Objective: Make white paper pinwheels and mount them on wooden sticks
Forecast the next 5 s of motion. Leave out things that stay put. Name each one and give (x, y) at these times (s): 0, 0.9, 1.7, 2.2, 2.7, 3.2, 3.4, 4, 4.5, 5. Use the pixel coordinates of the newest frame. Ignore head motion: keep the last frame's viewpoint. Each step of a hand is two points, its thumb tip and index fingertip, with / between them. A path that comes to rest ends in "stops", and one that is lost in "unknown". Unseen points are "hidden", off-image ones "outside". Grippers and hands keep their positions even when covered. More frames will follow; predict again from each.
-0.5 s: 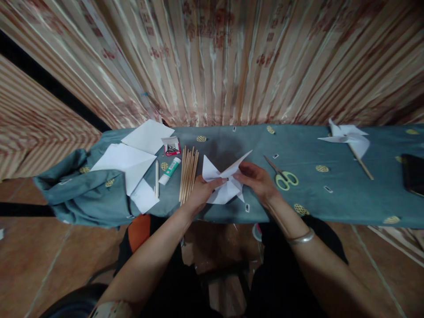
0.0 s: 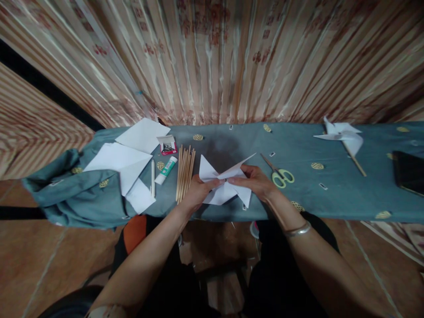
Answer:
left hand: (225, 181)/(222, 174) (224, 183)/(220, 179) (226, 185)/(221, 182) (226, 185)/(221, 181) (225, 183)/(221, 179) (224, 182)/(220, 178) (224, 182)/(220, 178) (224, 182)/(219, 176) stops

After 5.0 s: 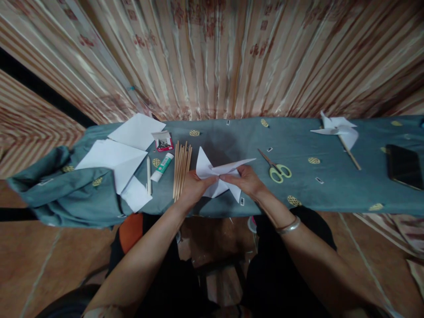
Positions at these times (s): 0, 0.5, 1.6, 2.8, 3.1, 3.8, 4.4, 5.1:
white paper pinwheel: (219, 177) (219, 177) (228, 168) (232, 189) (233, 189) (234, 188) (234, 188) (232, 178)
wooden stick: hidden hidden hidden (216, 184) (220, 187) hidden hidden (209, 206)
left hand: (221, 178)/(216, 171) (220, 178)/(216, 171) (186, 167)/(190, 160) (223, 187)/(218, 185) (227, 193)/(218, 186) (229, 193)/(219, 187) (229, 193)/(221, 188) (228, 199)/(220, 194)
right hand: (219, 178)/(217, 174) (218, 179)/(215, 175) (232, 170)/(229, 167) (239, 191)/(240, 186) (237, 191)/(241, 186) (238, 190)/(241, 184) (238, 192)/(240, 184) (240, 179)/(238, 177)

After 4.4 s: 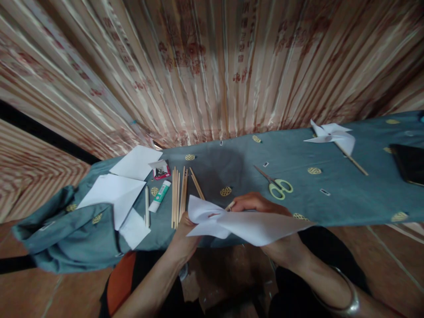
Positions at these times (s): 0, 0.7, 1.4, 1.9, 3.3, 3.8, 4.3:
white paper pinwheel: (227, 220) (227, 206) (228, 201) (230, 213) (237, 218) stops
wooden stick: hidden (206, 239) (220, 256) (233, 273) (241, 271) (242, 274) (242, 274)
left hand: (224, 224)/(217, 218) (224, 229)/(217, 224) (230, 237)/(225, 225) (240, 253)/(230, 236) (243, 250)/(235, 234) (245, 252)/(237, 245) (247, 253)/(239, 243)
right hand: (232, 223)/(232, 215) (233, 208)/(232, 205) (227, 202)/(227, 196) (230, 214)/(230, 209) (235, 222)/(232, 210) (234, 223)/(237, 212) (236, 223)/(233, 210)

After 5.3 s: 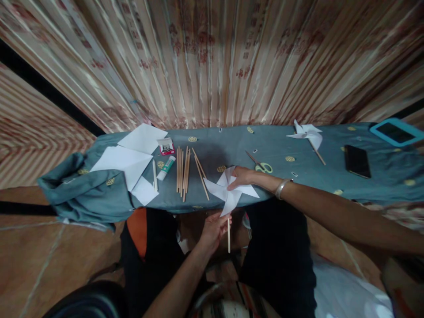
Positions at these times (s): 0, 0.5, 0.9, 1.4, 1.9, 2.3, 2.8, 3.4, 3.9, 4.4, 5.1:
white paper pinwheel: (229, 189) (229, 189) (229, 188) (229, 189) (229, 188) (228, 188) (228, 189) (227, 177) (213, 138) (207, 129) (209, 126)
wooden stick: (229, 223) (229, 221) (228, 222) (233, 222) (237, 220) (236, 219) (231, 221) (228, 214) (216, 171) (210, 157) (212, 154)
left hand: (232, 215)/(231, 213) (233, 214)/(231, 212) (233, 214)/(231, 213) (235, 212)/(234, 212) (238, 211)/(238, 211) (238, 211)/(238, 211) (234, 212)/(234, 212) (232, 207)/(230, 206) (220, 166)/(216, 166) (213, 153)/(211, 152) (216, 160)/(213, 159)
right hand: (228, 191)/(230, 186) (228, 190)/(232, 187) (229, 190)/(232, 187) (228, 191)/(231, 186) (229, 190)/(231, 186) (229, 191)/(231, 187) (228, 191)/(232, 187) (226, 163)/(232, 174) (245, 143)/(240, 148) (213, 169)/(213, 175) (212, 170)/(212, 174)

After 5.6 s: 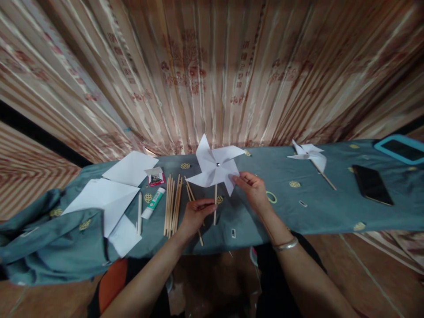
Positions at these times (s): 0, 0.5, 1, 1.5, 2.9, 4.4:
right hand: (232, 177)/(233, 179) (224, 183)/(228, 191) (221, 184)/(224, 194) (248, 169)/(248, 168) (227, 186)/(230, 191) (241, 172)/(242, 176)

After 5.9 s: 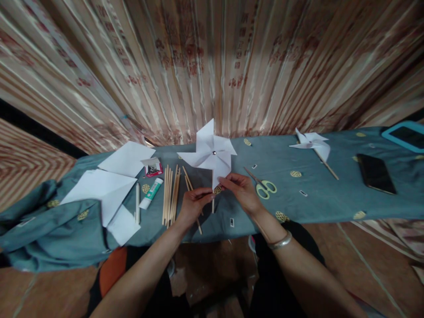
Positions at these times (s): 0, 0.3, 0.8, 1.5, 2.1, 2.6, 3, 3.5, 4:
white paper pinwheel: (214, 153) (215, 153) (222, 157) (214, 152) (213, 152) (215, 153) stops
right hand: (219, 178)/(222, 186) (218, 178)/(220, 186) (244, 157)/(243, 157) (234, 168)/(236, 175) (224, 178)/(228, 188) (220, 181)/(222, 190) (215, 182)/(217, 191) (212, 190)/(215, 193) (212, 192)/(212, 192)

